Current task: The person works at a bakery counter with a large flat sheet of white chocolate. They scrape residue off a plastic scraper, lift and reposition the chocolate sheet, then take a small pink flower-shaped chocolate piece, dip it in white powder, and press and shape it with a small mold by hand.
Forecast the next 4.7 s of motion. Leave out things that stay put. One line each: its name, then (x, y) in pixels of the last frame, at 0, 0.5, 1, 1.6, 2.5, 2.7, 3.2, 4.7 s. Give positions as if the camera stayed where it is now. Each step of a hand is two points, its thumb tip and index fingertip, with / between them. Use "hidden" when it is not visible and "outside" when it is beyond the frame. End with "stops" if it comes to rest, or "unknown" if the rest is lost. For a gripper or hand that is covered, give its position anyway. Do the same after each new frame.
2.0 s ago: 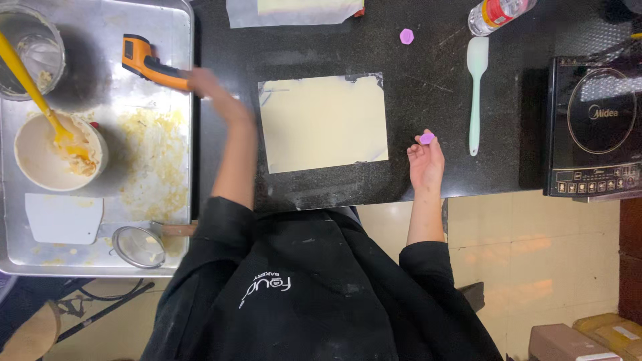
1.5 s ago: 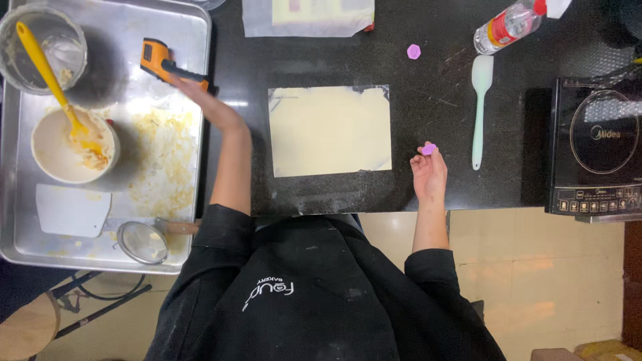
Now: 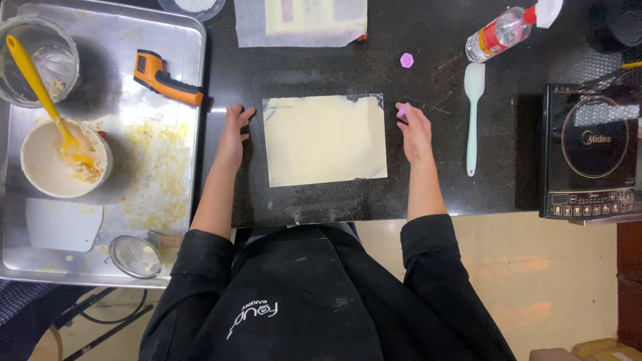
white chocolate sheet on clear film: (325, 139) (325, 139) (325, 139) (326, 136) (328, 138) (326, 138) (329, 144) (344, 147)
small pink flower mold: (403, 110) (402, 108) (402, 108) (402, 106) (401, 98) (404, 96) (402, 107) (420, 121)
left hand: (228, 100)/(241, 97) (235, 90)/(249, 89) (268, 89)/(267, 85) (262, 78)/(285, 98) (272, 92)/(292, 98) (270, 91)/(293, 99) (259, 90)/(292, 98) (261, 124)/(266, 109)
right hand: (408, 96)/(399, 99) (408, 94)/(397, 98) (408, 94)/(396, 100) (408, 92)/(396, 99) (408, 83)/(393, 93) (414, 82)/(397, 91) (412, 95)/(386, 99) (429, 116)/(418, 111)

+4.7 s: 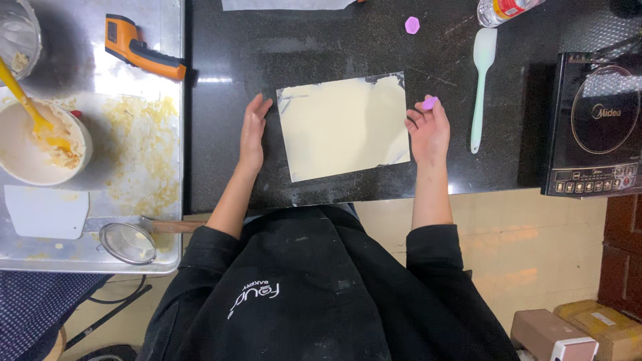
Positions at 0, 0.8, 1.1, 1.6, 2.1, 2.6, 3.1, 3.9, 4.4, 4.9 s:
small pink flower mold: (428, 103) (435, 127) (453, 136) (478, 157) (472, 159) (444, 143) (406, 124) (368, 123) (416, 132) (427, 141)
left hand: (254, 110)/(259, 91) (227, 74)/(200, 55) (386, 190)/(388, 198) (348, 100)/(346, 85) (260, 64)/(230, 53) (290, 100)/(293, 97) (350, 202)/(349, 204) (214, 98)/(206, 79) (340, 182)/(345, 163) (328, 174)/(333, 140)
right hand: (439, 98)/(427, 92) (449, 128)/(426, 123) (468, 138)/(448, 128) (493, 158)/(473, 148) (485, 161)/(468, 150) (456, 145)/(443, 134) (412, 128)/(406, 118) (369, 123)/(367, 116) (422, 133)/(415, 126) (434, 142)/(426, 134)

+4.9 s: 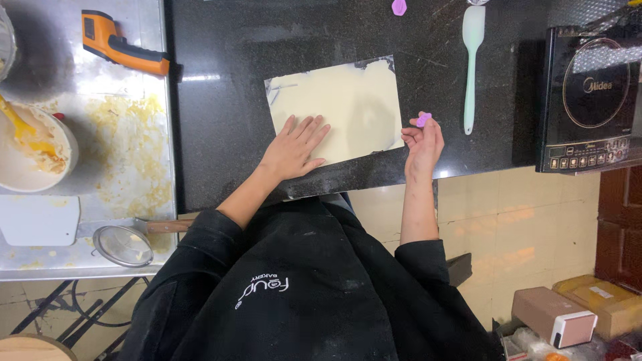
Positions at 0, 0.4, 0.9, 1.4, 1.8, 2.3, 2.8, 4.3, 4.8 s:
small pink flower mold: (423, 119) (410, 116) (395, 112) (286, 91) (276, 84) (273, 87) (215, 99) (321, 85) (310, 50)
left hand: (323, 160)/(326, 124) (325, 167)/(326, 130) (320, 174)/(319, 138) (248, 128)/(225, 102) (246, 123)/(223, 97) (247, 123)/(223, 97) (202, 94)/(234, 85) unknown
right hand: (431, 120)/(422, 113) (417, 116)/(408, 110) (396, 112)/(394, 107) (285, 101)/(287, 83) (275, 95)/(274, 77) (274, 97)/(273, 80) (221, 108)/(216, 93) (327, 89)/(322, 90) (313, 53)/(315, 55)

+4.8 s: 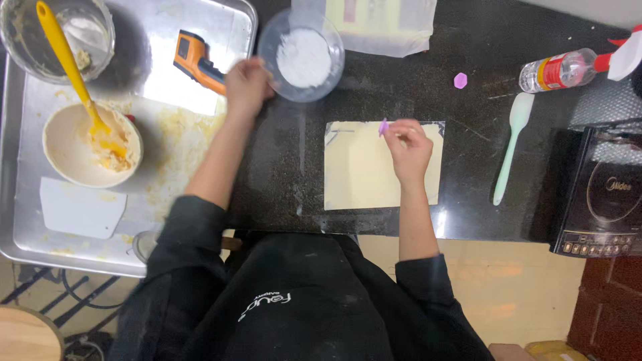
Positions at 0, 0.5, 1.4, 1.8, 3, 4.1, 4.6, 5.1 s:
small pink flower mold: (383, 127) (345, 99) (300, 72) (320, 74) (331, 156) (328, 155) (328, 153) (334, 157)
clear bowl of white powder: (302, 56) (305, 83) (298, 84) stops
left hand: (263, 64)/(263, 58) (283, 110)/(279, 105) (282, 144)/(274, 131) (285, 148)/(279, 134) (288, 153)/(282, 137) stops
right hand: (386, 130)/(387, 133) (348, 100)/(352, 102) (302, 71)/(302, 74) (322, 86)/(322, 87) (332, 159)/(336, 163) (327, 155)/(330, 157) (329, 154)/(331, 156) (335, 157)/(338, 161)

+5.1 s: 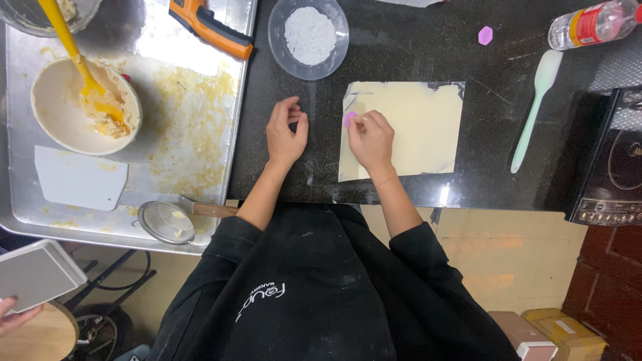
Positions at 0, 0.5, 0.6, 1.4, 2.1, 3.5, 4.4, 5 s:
small pink flower mold: (350, 119) (350, 126) (350, 125) (391, 131) (397, 142) (396, 147) (353, 124) (421, 219)
left hand: (303, 114)/(296, 98) (335, 135)/(342, 112) (340, 137)/(342, 113) (339, 139)/(337, 112) (339, 138)/(335, 111) (338, 138)/(333, 109) (332, 122)/(328, 102) (356, 160)/(355, 145)
right hand: (351, 119)/(354, 123) (351, 125)/(356, 127) (351, 125)/(355, 127) (396, 132)/(391, 129) (400, 141)/(392, 142) (399, 144)/(393, 145) (357, 126)/(351, 124) (431, 222)/(416, 216)

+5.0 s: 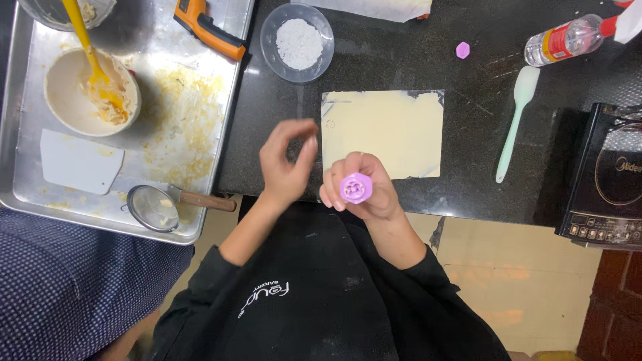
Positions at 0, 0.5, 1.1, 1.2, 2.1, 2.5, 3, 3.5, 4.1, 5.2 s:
small pink flower mold: (356, 188) (377, 210) (371, 211) (371, 211) (359, 198) (353, 197) (350, 200) (323, 204) (324, 202) (355, 195)
left hand: (312, 142)/(310, 127) (358, 226)/(358, 200) (356, 220)/(355, 200) (355, 219)/(355, 200) (357, 221)/(349, 187) (357, 218)/(349, 186) (356, 218)/(346, 189) (333, 218)/(321, 196) (333, 215)/(320, 194) (366, 209)/(356, 186)
right hand: (362, 188)/(354, 187) (376, 211)/(374, 208) (377, 214)/(370, 207) (377, 213)/(370, 208) (365, 195)/(352, 193) (354, 194)/(343, 192) (352, 197)/(339, 192) (328, 203)/(320, 205) (333, 200)/(321, 203) (362, 194)/(350, 195)

